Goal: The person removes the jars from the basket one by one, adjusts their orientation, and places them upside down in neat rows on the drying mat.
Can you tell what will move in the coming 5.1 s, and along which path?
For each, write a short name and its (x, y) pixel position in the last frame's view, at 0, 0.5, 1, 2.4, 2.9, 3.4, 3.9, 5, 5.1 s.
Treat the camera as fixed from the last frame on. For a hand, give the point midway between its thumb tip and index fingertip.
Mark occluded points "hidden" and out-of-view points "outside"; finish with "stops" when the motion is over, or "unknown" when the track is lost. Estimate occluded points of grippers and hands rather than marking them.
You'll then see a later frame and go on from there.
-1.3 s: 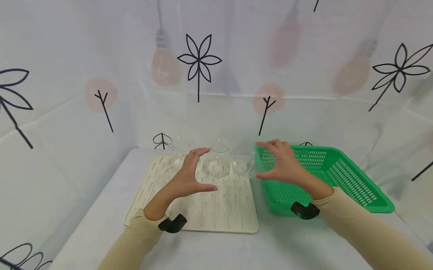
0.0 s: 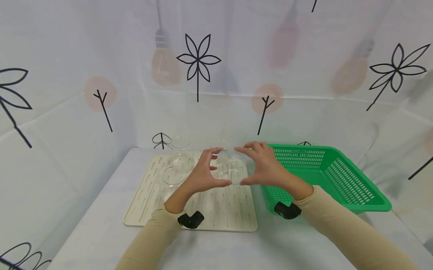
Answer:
clear glass jar: (232, 165) (237, 161) (237, 157) (235, 151) (233, 149) (232, 148) (230, 155) (225, 175) (225, 176)
left hand: (233, 165) (228, 164) (222, 161) (224, 166) (219, 165) (197, 162) (178, 167) (159, 191) (158, 192)
right hand: (244, 167) (254, 151) (258, 153) (251, 155) (249, 152) (247, 151) (243, 157) (238, 174) (237, 176)

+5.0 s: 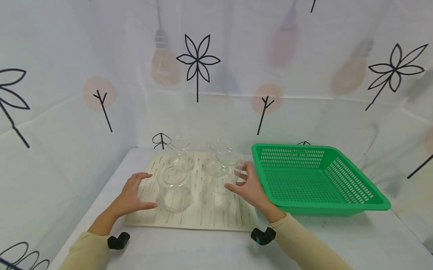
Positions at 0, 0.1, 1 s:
clear glass jar: (225, 175) (225, 176) (218, 188)
left hand: (159, 191) (158, 193) (145, 209)
right hand: (238, 174) (237, 175) (233, 188)

